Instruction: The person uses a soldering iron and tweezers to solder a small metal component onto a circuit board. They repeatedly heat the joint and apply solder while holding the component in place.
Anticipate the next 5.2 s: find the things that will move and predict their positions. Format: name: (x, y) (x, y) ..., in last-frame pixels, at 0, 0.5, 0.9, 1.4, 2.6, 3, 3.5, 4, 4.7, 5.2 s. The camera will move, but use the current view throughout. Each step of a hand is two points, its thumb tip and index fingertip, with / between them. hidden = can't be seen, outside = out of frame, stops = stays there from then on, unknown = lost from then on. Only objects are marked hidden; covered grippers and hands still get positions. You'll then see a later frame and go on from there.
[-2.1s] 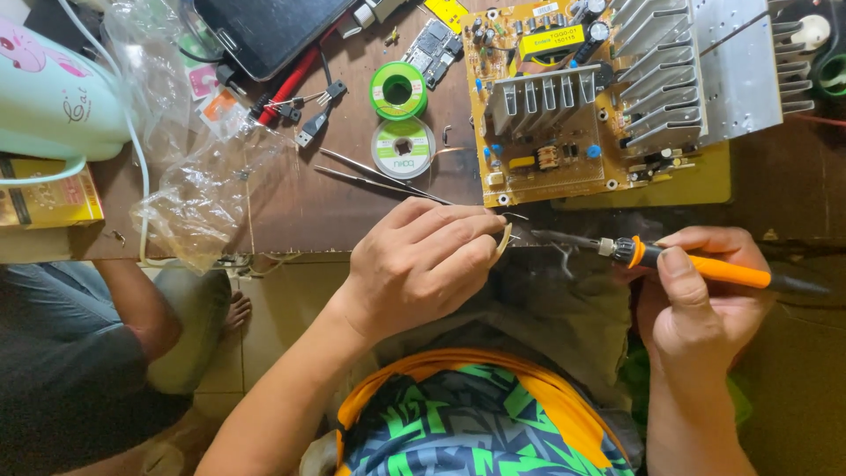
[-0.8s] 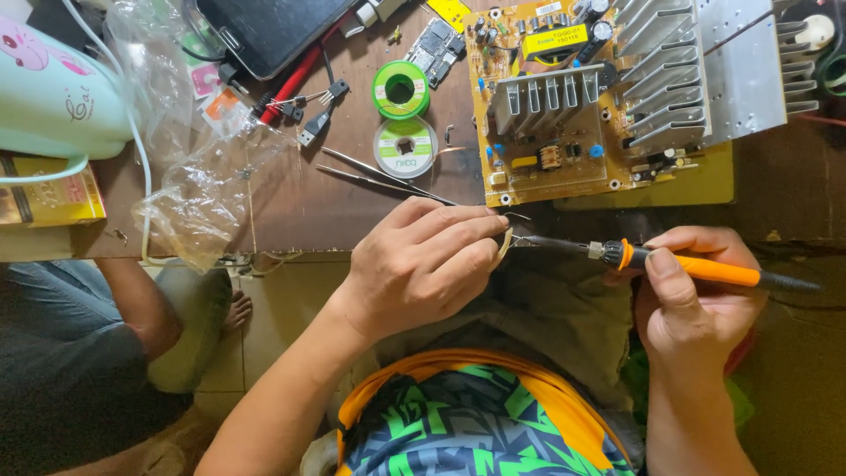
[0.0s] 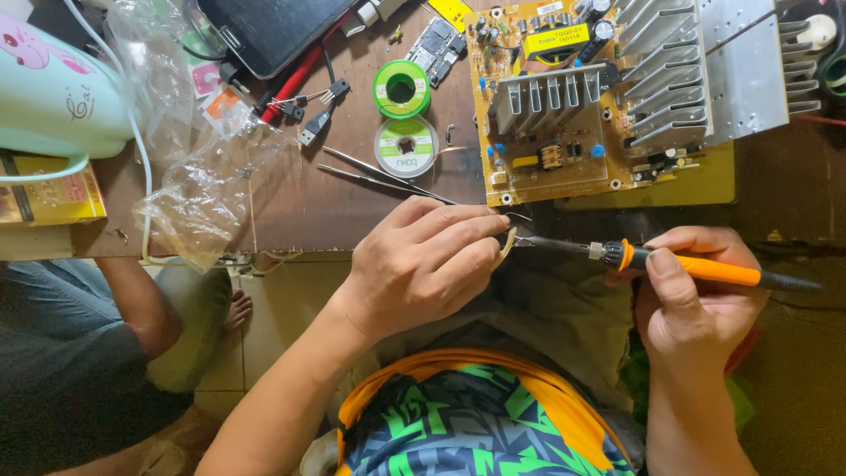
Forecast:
orange and black soldering iron: (669, 262) (669, 263) (669, 263) (691, 260) (671, 261) (670, 261) (671, 261) (706, 262) (727, 265) (719, 262)
right hand: (657, 256)/(662, 245) (655, 254)/(665, 244) (656, 256)/(665, 245) (685, 255)/(687, 246) (658, 254)/(663, 243) (659, 253)/(663, 242) (658, 253)/(665, 243) (697, 256)/(701, 247) (723, 258)/(731, 247) (709, 256)/(712, 247)

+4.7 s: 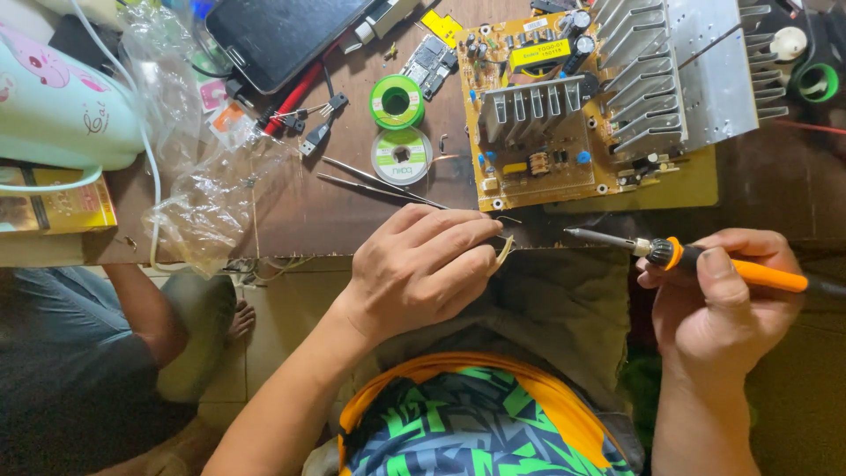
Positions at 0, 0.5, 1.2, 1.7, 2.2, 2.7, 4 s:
orange and black soldering iron: (711, 263) (703, 261) (699, 259) (721, 260) (744, 267) (760, 274) (820, 289)
metal tweezers: (383, 188) (383, 188) (383, 188) (383, 188) (383, 188) (425, 211) (455, 265)
small black electronic component: (496, 245) (488, 239) (458, 217) (293, 118) hidden hidden hidden
left hand: (498, 253)/(481, 259) (480, 253)/(472, 258) (480, 244)/(482, 241) (316, 152)/(331, 161) (425, 218)/(418, 201) (432, 205)/(418, 206) (489, 246)/(478, 238)
right hand: (707, 257)/(715, 246) (693, 255)/(697, 247) (686, 252)/(691, 241) (722, 261)/(728, 245) (747, 265)/(748, 253) (767, 270)/(767, 260) (843, 299)/(833, 277)

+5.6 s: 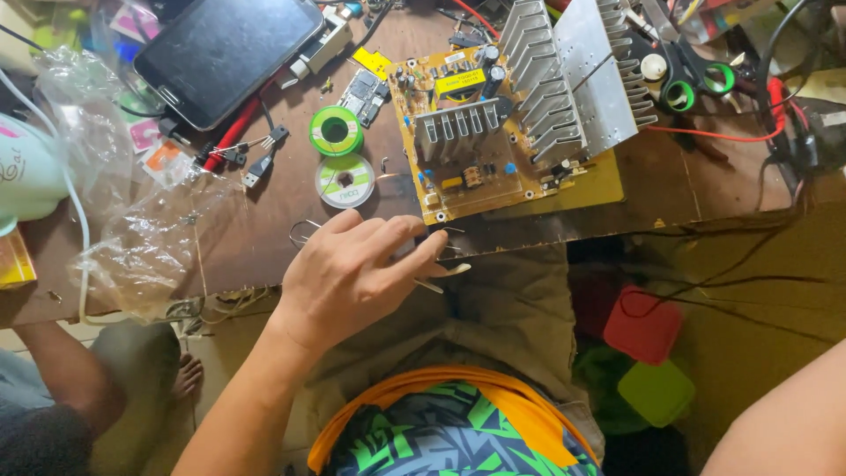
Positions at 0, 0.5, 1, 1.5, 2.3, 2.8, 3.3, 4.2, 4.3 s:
metal tweezers: (403, 271) (397, 274) (400, 273) (373, 281) (333, 241) (359, 242) (365, 239) (358, 250) (359, 252)
left hand: (442, 255)/(438, 240) (443, 255)/(432, 240) (442, 254)/(436, 236) (410, 278)/(413, 242) (351, 243)/(357, 235) (380, 240)/(362, 228) (388, 238)/(373, 227) (379, 247)/(364, 241) (383, 249)/(368, 244)

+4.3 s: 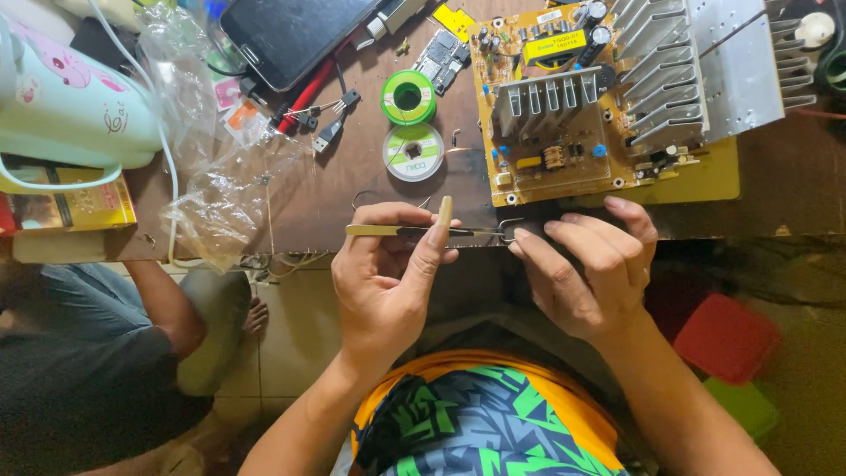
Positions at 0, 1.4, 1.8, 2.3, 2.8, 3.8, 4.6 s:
metal tweezers: (422, 231) (502, 160) (584, 61) (578, 81) (581, 87) (570, 98) (562, 121)
left hand: (446, 230)/(430, 223) (555, 159)/(536, 148) (623, 85)/(620, 53) (616, 99)/(621, 68) (621, 108)/(611, 54) (605, 114)/(591, 96) (582, 122)/(585, 120)
right hand: (524, 245)/(520, 233) (633, 247)/(683, 242) (629, 202)/(714, 170) (587, 171)/(660, 135) (591, 162)/(647, 135) (603, 146)/(644, 126) (602, 152)/(636, 125)

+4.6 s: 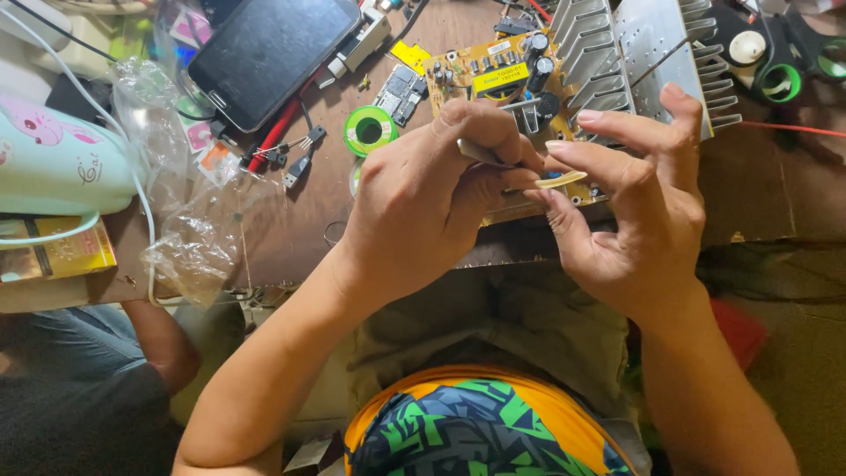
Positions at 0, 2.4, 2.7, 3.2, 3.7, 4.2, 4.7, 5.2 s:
orange and black soldering iron: hidden hidden hidden hidden (701, 353) (691, 259) (685, 255) (666, 270)
metal tweezers: (489, 157) (503, 150) (496, 137) (501, 141) (489, 158) (490, 162) (488, 165) (501, 159)
left hand: (507, 157)/(509, 156) (529, 148)/(526, 160) (524, 144)/(511, 152) (530, 141)/(523, 144) (534, 142)/(521, 182) (523, 139)/(536, 185) (514, 140)/(534, 185) (530, 129)/(534, 181)

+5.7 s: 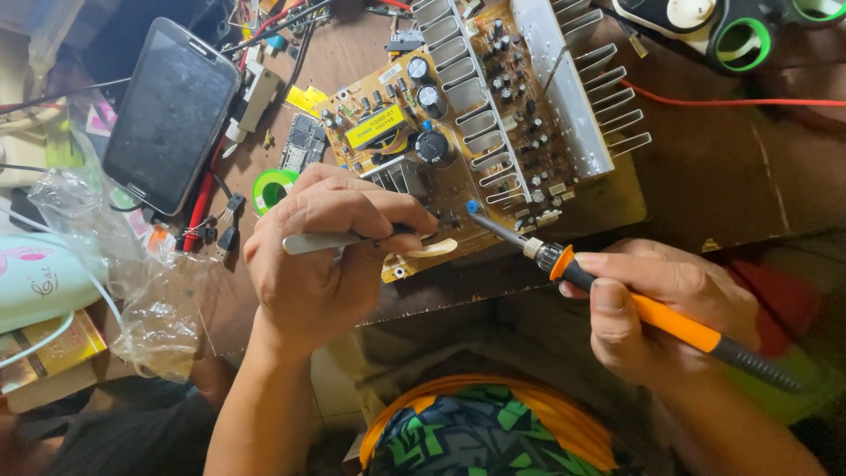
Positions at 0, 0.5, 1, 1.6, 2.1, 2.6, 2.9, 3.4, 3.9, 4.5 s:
orange and black soldering iron: (619, 294) (614, 294) (637, 286) (614, 296) (606, 297) (602, 295) (600, 294) (598, 294) (595, 294) (591, 293)
left hand: (414, 220)/(381, 235) (414, 220)/(380, 235) (396, 218)/(373, 237) (407, 209)/(396, 257) (389, 208)/(389, 261) (405, 213)/(391, 261) (408, 215)/(393, 259) (407, 215)/(388, 257) (416, 223)/(387, 258) (406, 221)/(389, 255)
right hand: (605, 285)/(588, 245) (606, 277)/(595, 258) (628, 263)/(603, 249) (602, 289)/(601, 250) (596, 275)/(582, 259) (592, 276)/(579, 259) (587, 277)/(575, 256) (588, 278)/(577, 255) (584, 277)/(571, 261) (577, 276)/(566, 259)

